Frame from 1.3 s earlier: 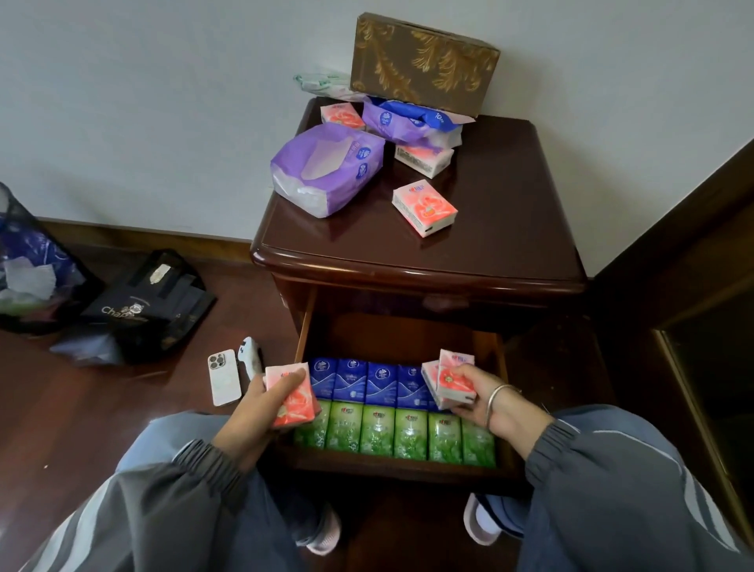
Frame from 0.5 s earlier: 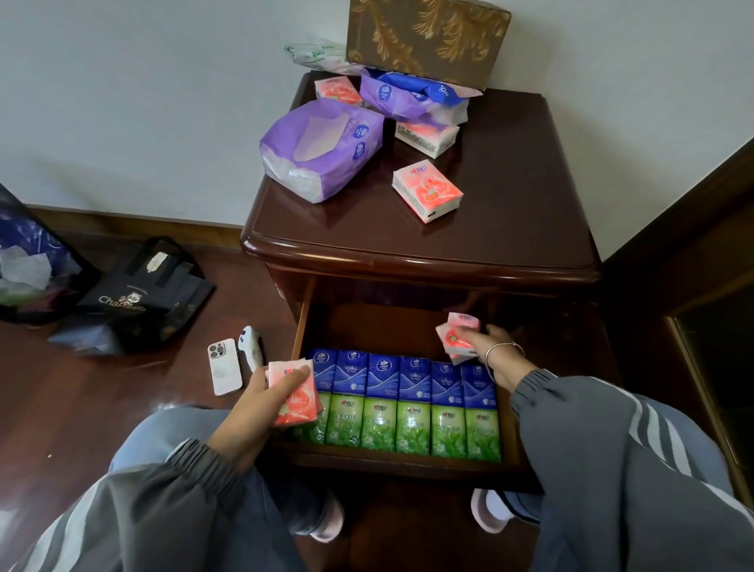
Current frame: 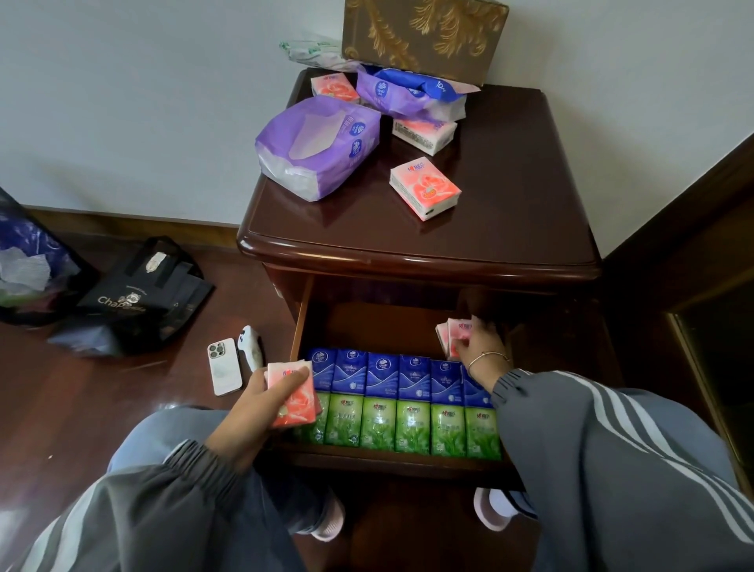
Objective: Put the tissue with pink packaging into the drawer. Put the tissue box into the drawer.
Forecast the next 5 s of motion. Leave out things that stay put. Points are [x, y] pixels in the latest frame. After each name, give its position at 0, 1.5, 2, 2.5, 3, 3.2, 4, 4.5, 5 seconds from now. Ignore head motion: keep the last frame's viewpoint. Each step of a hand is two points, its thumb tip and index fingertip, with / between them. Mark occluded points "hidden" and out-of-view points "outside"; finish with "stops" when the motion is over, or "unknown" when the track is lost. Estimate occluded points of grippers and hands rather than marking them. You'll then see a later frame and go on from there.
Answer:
pair of pink pocket tissue packs: [456, 337] [474, 337] stops
pair of pink pocket tissue packs: [291, 394] [347, 383] [385, 377] [433, 331] [440, 332] [439, 327] [443, 337] stops
left hand: [307, 369]/[300, 368] [355, 360]/[350, 357] [374, 363]/[357, 360] [312, 383]/[298, 378] [314, 383]/[301, 378] [315, 382]/[300, 377] [314, 380]/[297, 375] [293, 332]/[295, 316] [359, 125]/[360, 100]
right hand: [457, 339]/[472, 312] [382, 369]/[377, 386] [398, 386]/[401, 391] [439, 324]/[441, 334] [450, 335]/[463, 343] [429, 356]/[424, 335] [428, 368]/[422, 341] [494, 263]/[496, 244] [501, 193]/[524, 175]

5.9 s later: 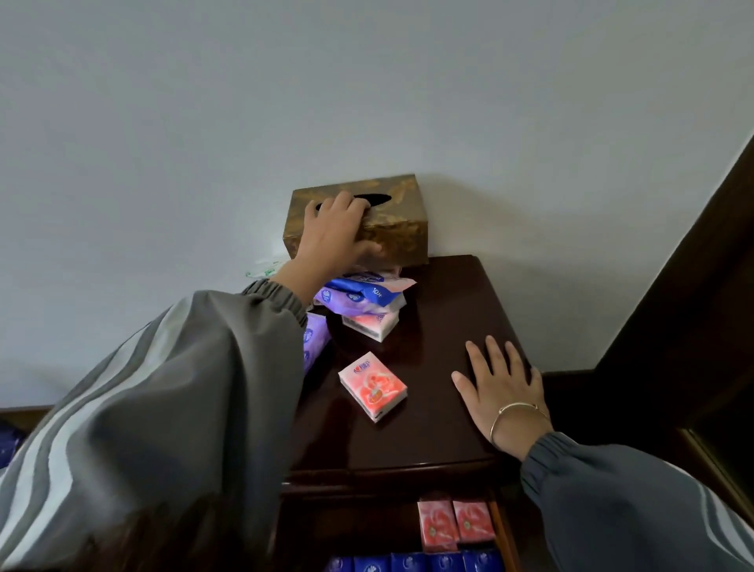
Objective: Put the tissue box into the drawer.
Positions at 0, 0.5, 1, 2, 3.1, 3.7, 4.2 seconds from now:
brown and gold tissue box: [357, 224] [117, 249] outside outside outside outside outside
purple soft tissue pack: [313, 340] [313, 340] [309, 330] [430, 501] [457, 535] [480, 562] outside
left hand: [380, 244]/[367, 205] [183, 299]/[134, 221] [53, 414]/outside outside outside outside outside
right hand: [457, 371]/[471, 338] [460, 372]/[475, 345] [231, 416]/[248, 366] outside outside outside outside

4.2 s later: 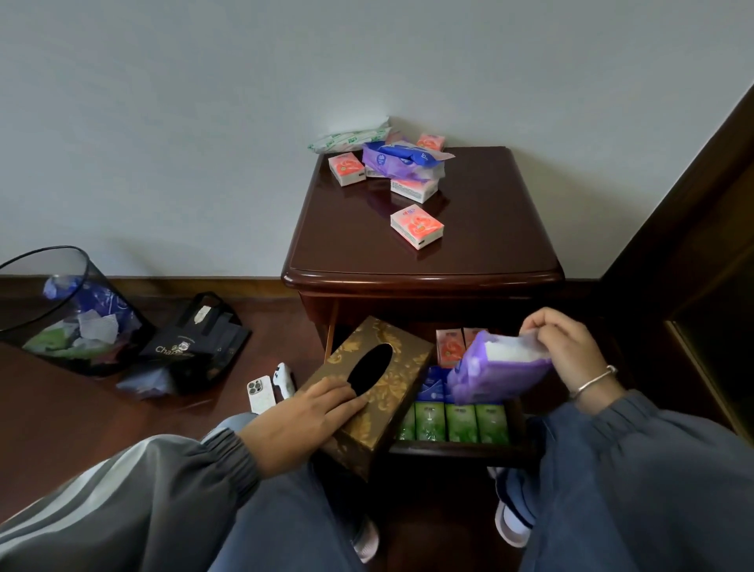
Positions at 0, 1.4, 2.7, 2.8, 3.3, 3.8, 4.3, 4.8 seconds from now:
brown and gold tissue box: [366, 392] [417, 389] [381, 348] [382, 347] [382, 348] [385, 348] [383, 343] [382, 339]
purple soft tissue pack: [498, 368] [496, 233] stops
left hand: [325, 452]/[363, 401] [353, 385]/[357, 389] [333, 381]/[338, 341] [334, 382]/[343, 341] [338, 377]/[331, 343] [353, 365]/[336, 337] [348, 367]/[329, 331] [351, 366]/[329, 334]
right hand: [538, 334]/[523, 337] [462, 375]/[476, 385] [427, 362]/[421, 352] [429, 362]/[428, 343] [425, 375]/[440, 347] [425, 371]/[438, 341] [426, 369]/[437, 335] [433, 366]/[434, 337]

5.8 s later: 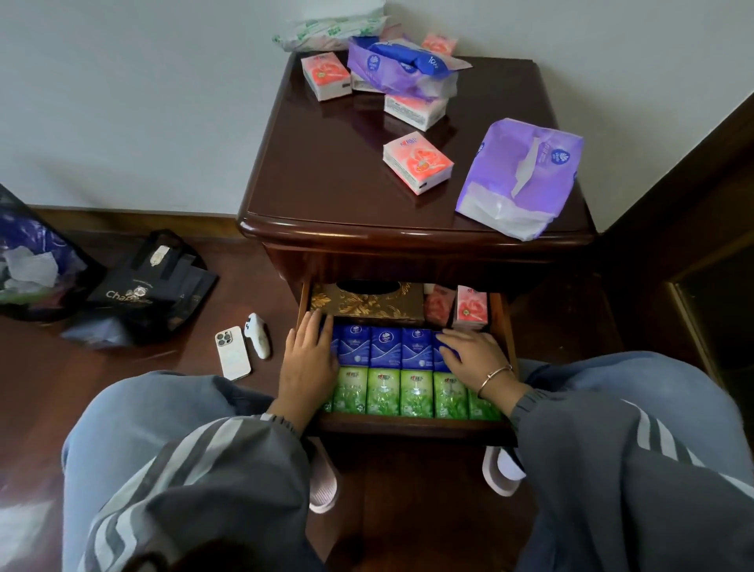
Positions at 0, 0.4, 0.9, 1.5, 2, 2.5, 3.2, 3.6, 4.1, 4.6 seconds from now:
pair of pink pocket tissue packs: [471, 307] [471, 307] [471, 307] [471, 307] [471, 307] [471, 307] [471, 307] [471, 307] [473, 318] [468, 322]
left hand: [332, 350]/[328, 309] [294, 375]/[288, 339] [293, 383]/[293, 351] [304, 375]/[299, 347] stops
right hand: [442, 344]/[437, 329] [448, 385]/[447, 353] [438, 341]/[438, 312] [443, 329]/[429, 289] [449, 328]/[445, 308] [445, 334]/[442, 323] [435, 335]/[432, 321] [450, 326]/[441, 310] [444, 331]/[436, 311] [479, 336]/[473, 307]

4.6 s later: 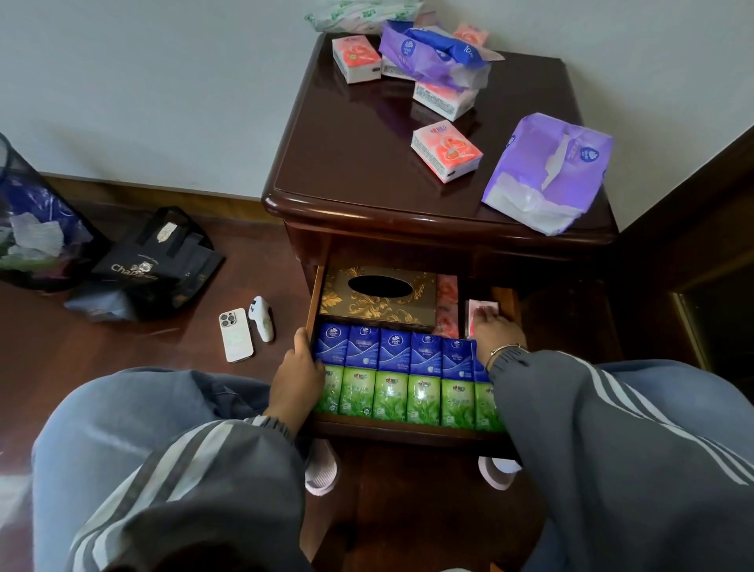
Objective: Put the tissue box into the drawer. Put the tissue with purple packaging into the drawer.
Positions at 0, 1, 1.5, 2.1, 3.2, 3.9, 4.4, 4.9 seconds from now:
pair of pink pocket tissue packs: [481, 315] [475, 298] [475, 294] [472, 303] [479, 318] [479, 318] [479, 318] hidden
wooden drawer with light brown interior: hidden hidden hidden hidden [428, 255] [429, 256] [430, 264] [428, 291]
left hand: [314, 358]/[308, 330] [313, 359]/[310, 333] [314, 359]/[310, 334] [313, 359]/[309, 333] [295, 301]/[264, 280] [303, 263]/[282, 216] [361, 281]/[353, 231] [403, 317]/[383, 332]
right hand: [488, 330]/[483, 302] [467, 312]/[479, 289] [463, 324]/[471, 300] [461, 326]/[465, 334] [553, 292]/[575, 274] [563, 289]/[586, 250] [532, 303]/[542, 253] [518, 360]/[515, 346]

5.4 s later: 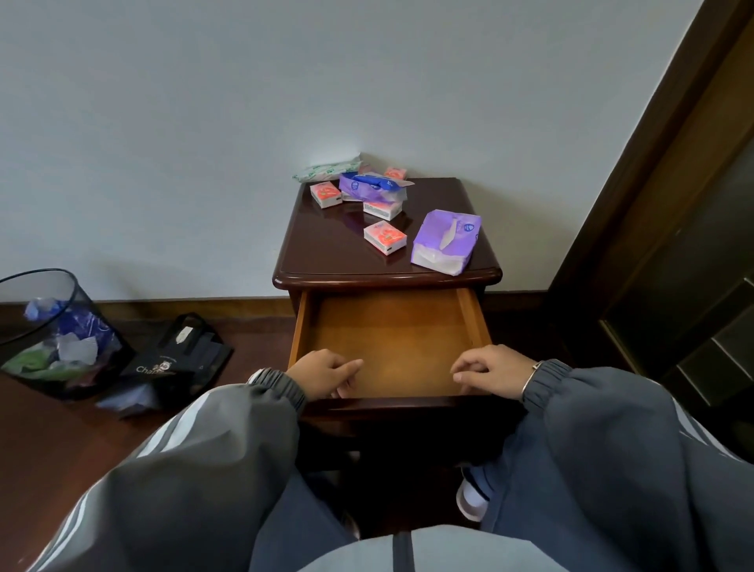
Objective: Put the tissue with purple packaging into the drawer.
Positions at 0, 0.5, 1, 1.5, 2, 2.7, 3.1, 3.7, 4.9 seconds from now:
purple soft tissue pack: [447, 242] [445, 239] [459, 237] [460, 236] [460, 236] [461, 254] [446, 361] [447, 358] [445, 352]
purple soft tissue pack: [371, 191] [371, 191] [371, 191] [385, 194] [388, 182] [336, 326] [344, 341] [364, 347] [360, 319]
blue and pink wet wipes pack: [378, 182] [378, 182] [378, 182] [380, 181] [391, 164] [335, 307] [343, 324] [366, 331] [451, 279]
wooden drawer with light brown interior: [390, 348] [398, 361] stops
left hand: [361, 359]/[352, 387] [358, 255]/[358, 252] [372, 174]/[343, 185] [384, 176]/[349, 180] [390, 168]/[384, 164] [330, 310]/[327, 304] [341, 326]/[335, 322] [363, 333]/[354, 327] [347, 321]/[353, 319]
right hand: [451, 377]/[450, 378] [430, 254]/[447, 225] [446, 249]/[467, 226] [446, 248]/[467, 228] [446, 250]/[466, 231] [478, 259]/[476, 248] [448, 363]/[453, 367] [421, 331]/[427, 342] [458, 293]/[462, 297]

